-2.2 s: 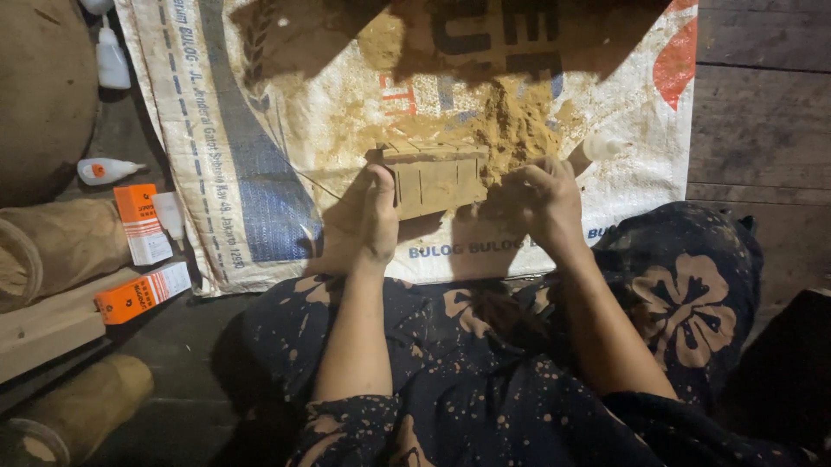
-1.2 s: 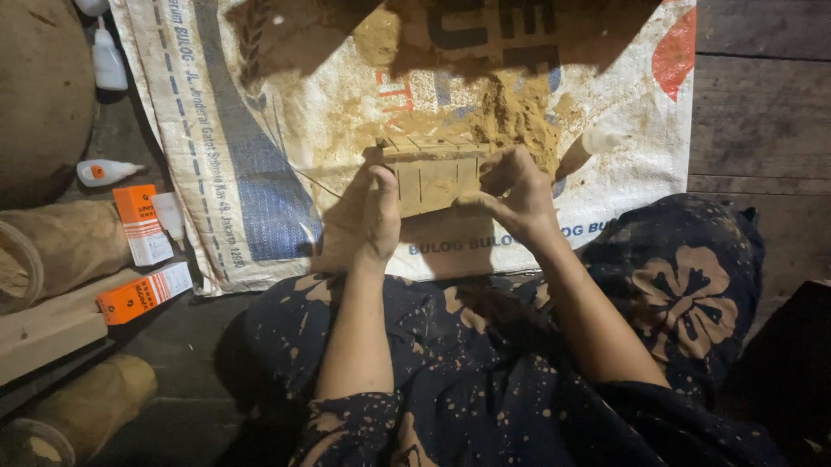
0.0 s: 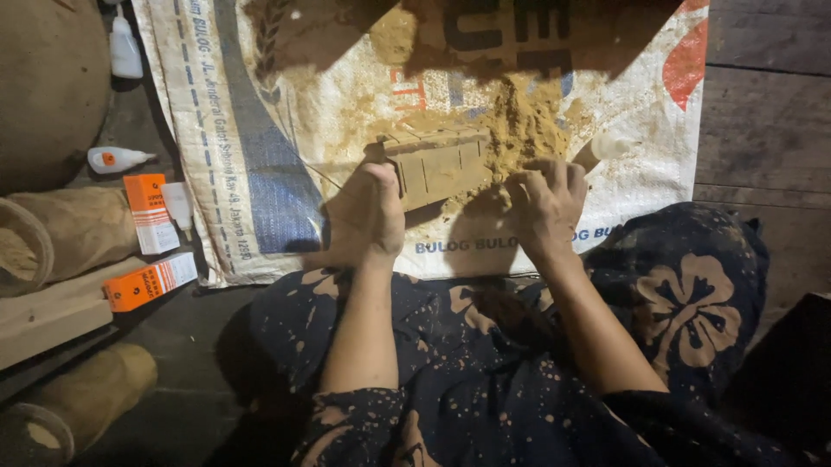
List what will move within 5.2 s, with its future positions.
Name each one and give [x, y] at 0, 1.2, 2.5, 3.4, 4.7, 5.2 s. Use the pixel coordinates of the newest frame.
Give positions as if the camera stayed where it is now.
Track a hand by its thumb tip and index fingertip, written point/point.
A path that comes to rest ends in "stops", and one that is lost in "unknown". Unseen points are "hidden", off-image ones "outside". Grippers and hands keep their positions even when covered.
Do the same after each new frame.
left hand: [388, 167]/[401, 197] [391, 167]/[418, 182] [380, 166]/[404, 151] [354, 202]/[369, 194] [349, 209]/[358, 216] [341, 209]/[350, 221]
right hand: [511, 179]/[514, 185] [442, 220]/[441, 199] [427, 221]/[426, 190] [413, 199]/[435, 144] [481, 174]/[493, 147] [511, 169]/[517, 168]

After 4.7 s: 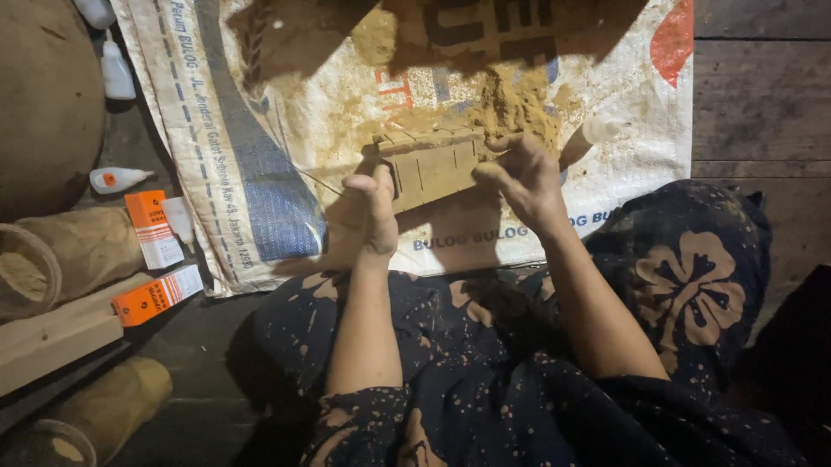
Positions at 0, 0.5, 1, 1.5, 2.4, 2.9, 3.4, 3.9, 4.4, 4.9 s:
small white glue bottle: [597, 131] [597, 131] [597, 131] [597, 131] [569, 155] [461, 209] [437, 230] [431, 230] stops
left hand: [348, 218]/[359, 223] [341, 218]/[352, 229] [350, 215]/[362, 232] [362, 185]/[378, 213] [385, 177]/[403, 203] [374, 171]/[425, 170] [368, 175]/[418, 167] [367, 177]/[407, 166] [372, 171]/[415, 187] [362, 180]/[415, 162]
right hand: [475, 175]/[485, 147] [506, 167]/[512, 166] [482, 176]/[482, 164] [480, 163]/[489, 145] [555, 159]/[560, 151] [463, 217]/[467, 200] [448, 232]/[441, 223] [444, 237]/[439, 228] stops

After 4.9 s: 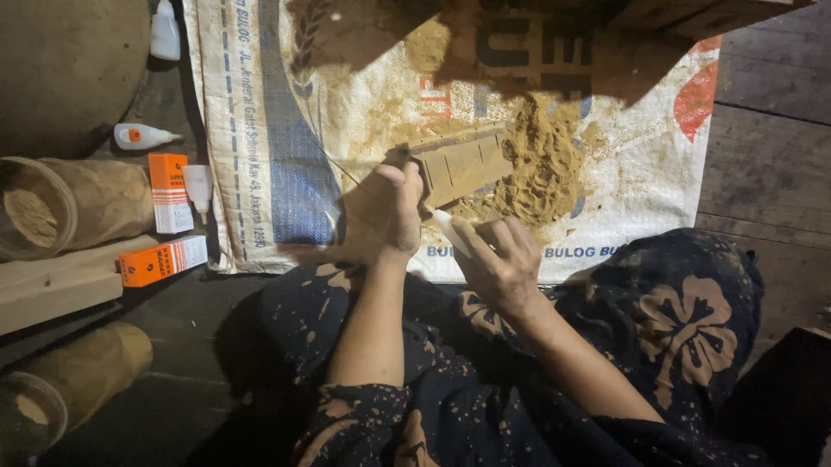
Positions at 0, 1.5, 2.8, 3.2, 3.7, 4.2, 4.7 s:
small white glue bottle: [452, 228] [462, 226] [490, 214] [501, 211] [509, 206] [517, 203] [527, 197]
left hand: [390, 170]/[439, 163] [385, 170]/[426, 178] [379, 171]/[423, 189] [384, 170]/[419, 190] [371, 176]/[416, 188] [380, 167]/[420, 185] [394, 166]/[416, 198]
right hand: [463, 235]/[458, 229] [472, 231]/[469, 226] [493, 221]/[494, 215] [501, 215]/[503, 207] [511, 210]/[512, 204] [519, 209]/[520, 202] [527, 201]/[531, 194]

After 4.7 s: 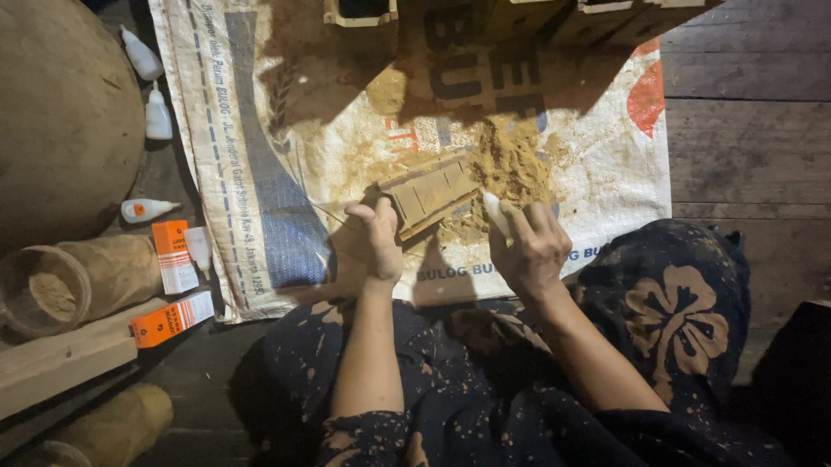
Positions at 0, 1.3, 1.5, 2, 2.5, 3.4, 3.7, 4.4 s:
slotted square wooden holder: [427, 195] [395, 188] [395, 191] [434, 204] [448, 217] [438, 207] [399, 189] [415, 197]
small white glue bottle: [497, 214] [586, 177] stops
left hand: [371, 203]/[398, 229] [394, 201]/[380, 194] [377, 207]/[366, 206] [372, 207]/[417, 191] [366, 213]/[381, 239] [408, 223]/[401, 229] [391, 210]/[387, 208] [429, 214]/[379, 169]
right hand: [502, 217]/[503, 210] [583, 184]/[596, 171] [598, 200]/[643, 169] [481, 217]/[484, 209] [485, 205]/[483, 216] [469, 233]/[472, 194] [501, 205]/[503, 179] [486, 210]/[487, 209]

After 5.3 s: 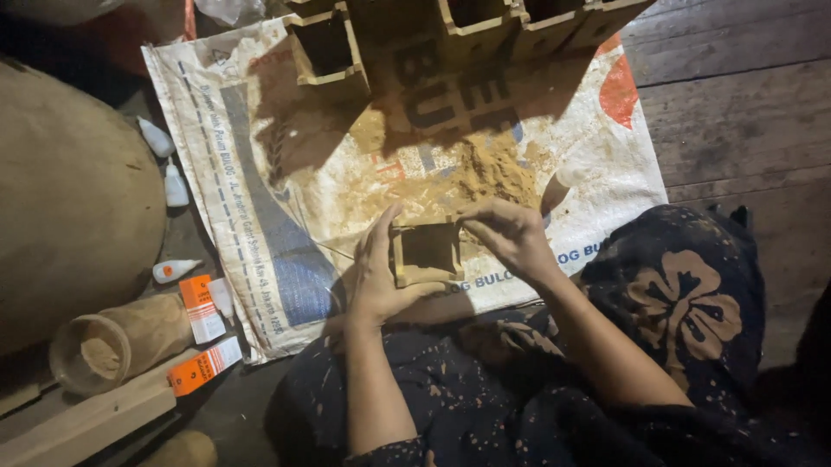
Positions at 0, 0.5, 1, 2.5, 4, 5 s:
slotted square wooden holder: [426, 252] [428, 250] [430, 250] [428, 243] [426, 235] [436, 237]
left hand: [444, 294]/[395, 205] [445, 293]/[399, 206] [446, 294]/[404, 205] [431, 259]/[411, 204] [453, 266]/[388, 199] [452, 272]/[396, 198]
right hand: [466, 225]/[461, 220] [463, 232]/[462, 222] [458, 229]/[457, 209] [433, 222]/[433, 219] [475, 200]/[476, 198] [399, 213]/[408, 192]

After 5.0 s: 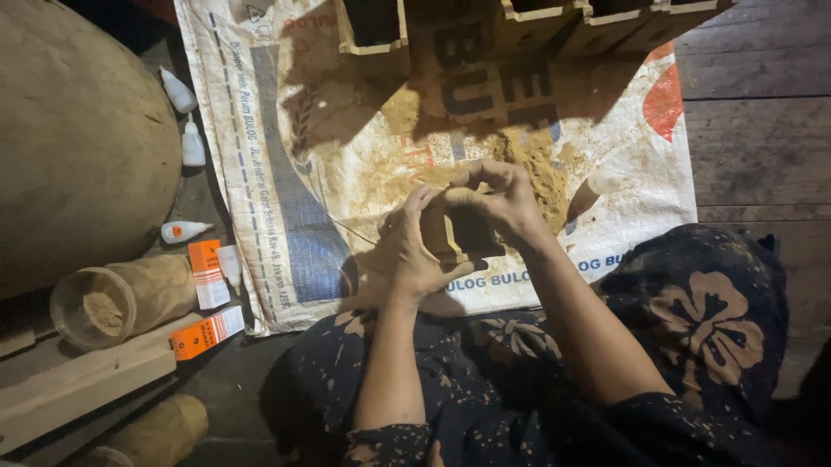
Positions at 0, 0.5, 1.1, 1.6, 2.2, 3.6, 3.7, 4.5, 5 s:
slotted square wooden holder: [465, 228] [449, 215] [443, 214] [445, 215] [447, 215] [448, 218] [449, 219] [453, 211] [452, 212]
left hand: [476, 266]/[430, 183] [477, 255]/[411, 176] [470, 250]/[409, 184] [474, 251]/[411, 187] [473, 251]/[412, 189] [475, 256]/[422, 190] [471, 254]/[429, 197] [460, 244]/[422, 187] [457, 246]/[422, 185]
right hand: [434, 198]/[445, 179] [502, 184]/[502, 177] [521, 218]/[523, 217] [491, 227]/[492, 227] [509, 240]/[498, 232] [517, 231]/[523, 225] [525, 236]/[527, 232] [460, 240]/[459, 245] [482, 247]/[464, 249]

